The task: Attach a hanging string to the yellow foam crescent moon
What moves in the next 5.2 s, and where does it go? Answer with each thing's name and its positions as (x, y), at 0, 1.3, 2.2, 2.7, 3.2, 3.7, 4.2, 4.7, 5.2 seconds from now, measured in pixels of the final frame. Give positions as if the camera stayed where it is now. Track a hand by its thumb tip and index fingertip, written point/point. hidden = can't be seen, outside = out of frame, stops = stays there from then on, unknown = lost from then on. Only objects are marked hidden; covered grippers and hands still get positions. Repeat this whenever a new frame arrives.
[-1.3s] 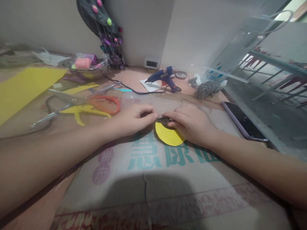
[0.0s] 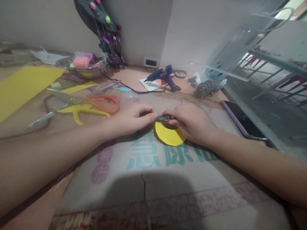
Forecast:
yellow foam crescent moon: (172, 137) (172, 138) (171, 139) (171, 138) (172, 139) (164, 131) stops
small metal thread snips: (166, 118) (164, 120) (165, 120) (164, 121) (164, 120) (173, 131) (173, 136) (172, 135) (174, 133)
gray yarn strand: hidden hidden (158, 120) (158, 121) (158, 120) (163, 120) stops
right hand: (168, 120)/(162, 116) (167, 121)/(163, 117) (167, 121)/(162, 116) (166, 122)/(162, 118) (166, 123)/(162, 117) (165, 133)/(170, 126) (164, 130)/(171, 129) stops

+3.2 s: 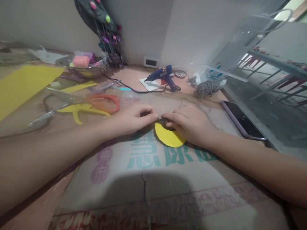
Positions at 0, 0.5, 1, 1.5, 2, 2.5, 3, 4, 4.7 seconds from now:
yellow foam crescent moon: (172, 139) (164, 131) (161, 132) (162, 131) (162, 131) (162, 132) (162, 134) (172, 136) (172, 135)
small metal thread snips: (164, 120) (173, 131) (172, 136) (172, 134) (174, 133) (174, 134) (174, 136) (166, 119) (165, 121)
gray yarn strand: (158, 120) (163, 119) (164, 122) (164, 121) (164, 120) (164, 121) (164, 123) (158, 122) hidden
right hand: (166, 123)/(162, 117) (165, 133)/(170, 126) (164, 130)/(171, 129) (164, 129)/(170, 128) (164, 129)/(171, 127) (164, 130)/(171, 127) (164, 131)/(172, 129) (169, 120)/(166, 117) (168, 123)/(166, 119)

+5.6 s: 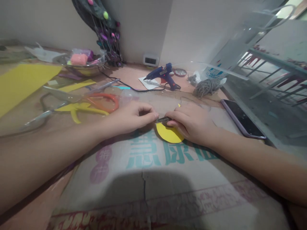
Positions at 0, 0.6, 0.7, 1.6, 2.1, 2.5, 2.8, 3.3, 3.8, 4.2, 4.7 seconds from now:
yellow foam crescent moon: (171, 134) (171, 134) (171, 134) (171, 134) (171, 134) (171, 134) (172, 132) (163, 130) (162, 129) (162, 129) (171, 132)
small metal thread snips: (164, 119) (164, 120) (164, 119) (164, 119) (164, 120) (163, 120) (167, 116) (174, 132) (173, 131) (173, 130) (170, 119)
gray yarn strand: hidden hidden hidden hidden hidden hidden (158, 119) (165, 121) (165, 121) (165, 120) (160, 117)
left hand: (159, 116)/(151, 126) (159, 116)/(152, 125) (159, 116)/(152, 125) (160, 116)/(152, 125) (159, 116)/(151, 125) (159, 116)/(151, 125) (159, 114)/(153, 123) (160, 116)/(153, 125) (160, 119)/(156, 125) (162, 120)/(156, 124) (159, 116)/(157, 121)
right hand: (166, 123)/(165, 118) (167, 122)/(166, 118) (166, 122)/(166, 118) (167, 122)/(165, 117) (165, 122)/(165, 118) (165, 123)/(165, 120) (169, 119)/(168, 115) (171, 128)/(172, 128) (171, 127)/(172, 127) (172, 127)/(172, 128) (172, 125)/(167, 115)

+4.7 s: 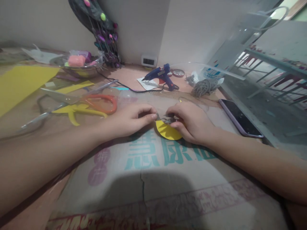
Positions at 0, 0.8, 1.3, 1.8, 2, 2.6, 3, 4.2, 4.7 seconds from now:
yellow foam crescent moon: (170, 132) (170, 133) (170, 133) (170, 133) (170, 133) (171, 134) (171, 135) (171, 134) (162, 127)
small metal thread snips: (168, 119) (165, 117) (165, 117) (165, 117) (165, 116) (165, 118) (164, 118) (164, 118) (175, 130)
right hand: (170, 125)/(166, 116) (167, 120)/(166, 116) (166, 120)/(166, 116) (166, 119)/(166, 117) (167, 120)/(166, 115) (166, 122)/(164, 117) (166, 120)/(165, 118) (166, 120)/(165, 117) (167, 124)/(168, 123)

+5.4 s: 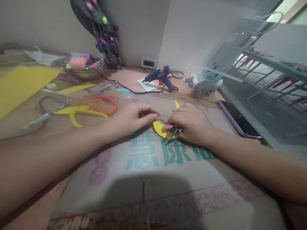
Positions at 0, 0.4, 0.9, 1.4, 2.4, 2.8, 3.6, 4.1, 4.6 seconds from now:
yellow foam crescent moon: (160, 130) (160, 131) (159, 130) (160, 128) (161, 126) (161, 127) (178, 105) (164, 131) (156, 138)
small metal thread snips: (173, 134) (173, 134) (173, 134) (173, 133) (173, 131) (174, 131) (197, 101) (177, 151) (177, 139)
gray yarn strand: (162, 121) (162, 122) (161, 120) (162, 118) (162, 116) (162, 117) (154, 103) (162, 110) (162, 118)
left hand: (158, 116)/(159, 117) (158, 120)/(156, 122) (151, 101)/(146, 114) (158, 112)/(154, 118) (157, 114)/(158, 116) (158, 113)/(156, 117) (148, 101)/(151, 101) (152, 102)/(154, 100) (155, 108)/(157, 107)
right hand: (163, 128)/(170, 126) (163, 128)/(170, 126) (164, 128)/(170, 127) (165, 125)/(170, 125) (165, 123)/(171, 124) (165, 124)/(171, 125) (188, 105)/(193, 101) (173, 133)/(170, 135) (167, 130)/(168, 124)

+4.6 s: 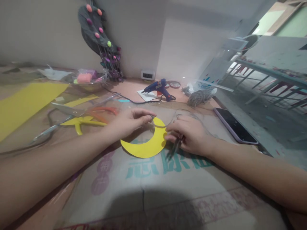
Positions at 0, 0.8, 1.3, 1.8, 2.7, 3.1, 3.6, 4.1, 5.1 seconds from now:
yellow foam crescent moon: (154, 146) (154, 150) (156, 149) (156, 149) (155, 155) (155, 155) (154, 155) (154, 152) (149, 160)
small metal thread snips: (175, 147) (176, 131) (176, 130) (176, 131) (176, 135) (175, 135) (174, 136) (174, 135) (171, 126)
gray yarn strand: (160, 127) (159, 128) (160, 127) (160, 128) (159, 131) (158, 131) (157, 133) (158, 131) (159, 138)
left hand: (153, 118)/(155, 116) (155, 118)/(153, 124) (156, 122)/(153, 127) (149, 111)/(147, 120) (155, 120)/(150, 129) (154, 120)/(151, 127) (155, 121)/(152, 128) (157, 122)/(153, 129) (156, 125)/(151, 132)
right hand: (165, 138)/(165, 132) (164, 129)/(164, 130) (165, 128)/(165, 131) (165, 129)/(167, 132) (164, 132)/(166, 135) (164, 132)/(166, 135) (164, 133)/(166, 136) (164, 132)/(166, 135) (169, 131)/(163, 124)

